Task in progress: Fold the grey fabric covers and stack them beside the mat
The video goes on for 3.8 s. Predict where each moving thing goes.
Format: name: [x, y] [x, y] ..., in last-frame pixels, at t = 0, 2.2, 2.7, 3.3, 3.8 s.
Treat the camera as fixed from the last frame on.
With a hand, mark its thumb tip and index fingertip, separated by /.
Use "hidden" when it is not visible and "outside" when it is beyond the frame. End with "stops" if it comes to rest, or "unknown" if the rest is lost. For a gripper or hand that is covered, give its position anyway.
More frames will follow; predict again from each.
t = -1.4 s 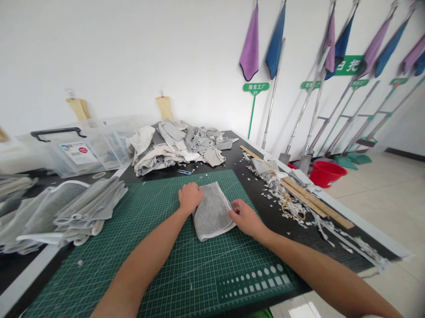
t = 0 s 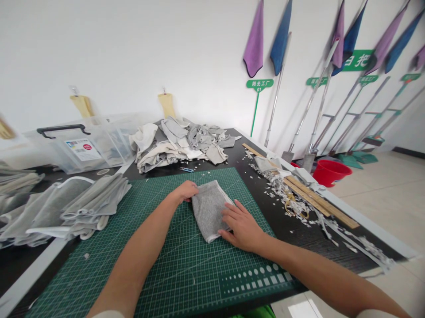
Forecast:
grey fabric cover with white trim: [212, 210] [143, 196] [131, 197] stops
left hand: [199, 194]/[199, 193] [132, 195]/[131, 196] [173, 188]/[172, 187] [184, 182]/[181, 183] [182, 183]/[181, 183]
right hand: [222, 232]/[221, 223] [232, 209]/[231, 210] [232, 210]/[230, 210] [214, 197]/[215, 189] [214, 161]/[216, 160]

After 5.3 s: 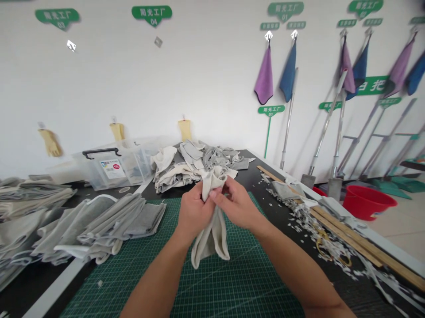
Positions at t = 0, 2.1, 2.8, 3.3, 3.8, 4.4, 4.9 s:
light grey fabric cover with cream lining: [212, 219] [217, 232] [209, 247] [212, 249] [214, 256] [209, 257] [212, 256]
right hand: [216, 189]/[216, 191] [260, 164]/[259, 169] [210, 202]/[211, 199] [214, 200]/[217, 209] [217, 212]/[225, 222] [215, 215]/[214, 211] [219, 210]/[214, 210]

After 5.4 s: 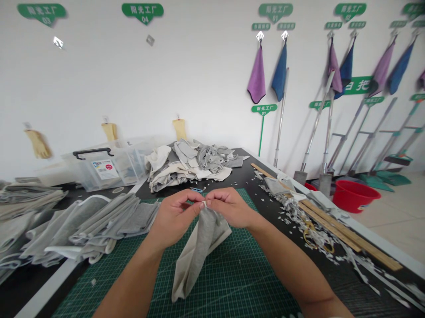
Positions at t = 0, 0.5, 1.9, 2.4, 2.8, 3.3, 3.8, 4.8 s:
light grey fabric cover with cream lining: [200, 244] [198, 244] [193, 241] [205, 226] [214, 214] [211, 203] [194, 207] [202, 214]
left hand: [203, 204]/[205, 202] [202, 202]/[202, 203] [197, 205]/[199, 211] [193, 204]/[194, 208] [187, 211]/[186, 218] [177, 191]/[178, 194] [150, 178]/[153, 180] [130, 150]/[131, 153]
right hand: [206, 202]/[205, 210] [205, 206]/[210, 216] [205, 213]/[197, 201] [220, 192]/[210, 187] [232, 179]/[223, 175] [237, 174]/[229, 170] [228, 175]/[227, 187] [256, 126]/[243, 148]

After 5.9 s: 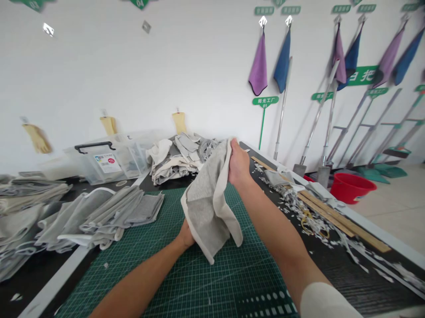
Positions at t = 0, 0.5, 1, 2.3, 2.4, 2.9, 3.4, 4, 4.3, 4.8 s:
light grey fabric cover with cream lining: [211, 203] [216, 215] [218, 230] [210, 221] [204, 213] [196, 196] [196, 190] [200, 198] [206, 197] [212, 198]
left hand: [204, 219]/[203, 208] [205, 236]/[210, 211] unknown
right hand: [234, 139]/[226, 146] [225, 158]/[220, 161] [225, 167]/[220, 173] [220, 185]/[229, 194] [220, 178]/[225, 189] [220, 172]/[224, 183] [245, 157]/[238, 153] [240, 158]/[241, 163] [237, 162]/[241, 163] [236, 161]/[239, 154]

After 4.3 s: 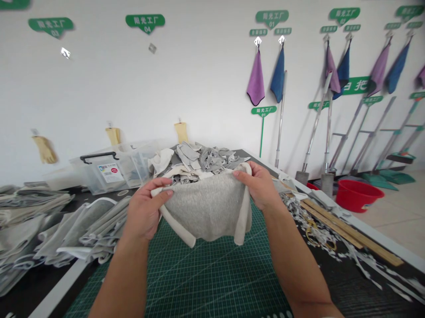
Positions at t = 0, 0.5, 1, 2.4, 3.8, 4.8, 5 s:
light grey fabric cover with cream lining: [206, 207] [212, 207] [213, 203] [195, 209] [210, 245] [221, 271] [220, 267]
left hand: [174, 191]/[167, 183] [182, 199]/[175, 197] [174, 201]/[169, 198] [141, 184]/[131, 190] [170, 191]/[165, 185] [198, 289]/[214, 265] [202, 293]/[212, 282]
right hand: [235, 171]/[239, 172] [234, 170]/[238, 163] [247, 161]/[248, 161] [242, 182]/[240, 177] [239, 187]/[233, 181] [251, 317]/[228, 270] [235, 317]/[221, 280]

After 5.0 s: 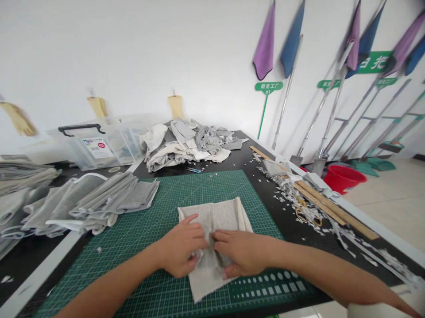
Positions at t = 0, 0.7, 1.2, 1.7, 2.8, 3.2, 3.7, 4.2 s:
light grey fabric cover with cream lining: [214, 240] [210, 214] [211, 212] [210, 213] [210, 212] [210, 213] [209, 214] [208, 217]
left hand: [196, 262]/[205, 252] [194, 220]/[196, 217] [195, 231]/[190, 230] [189, 234]/[190, 232] [193, 247]/[191, 242] [189, 234]/[187, 235] [196, 250]/[192, 248] [199, 252]/[192, 252]
right hand: [226, 282]/[214, 251] [202, 246]/[200, 221] [200, 243]/[201, 220] [202, 248]/[201, 235] [203, 250]/[199, 247] [198, 268]/[201, 251] [202, 257]/[207, 247] [207, 245]/[210, 241]

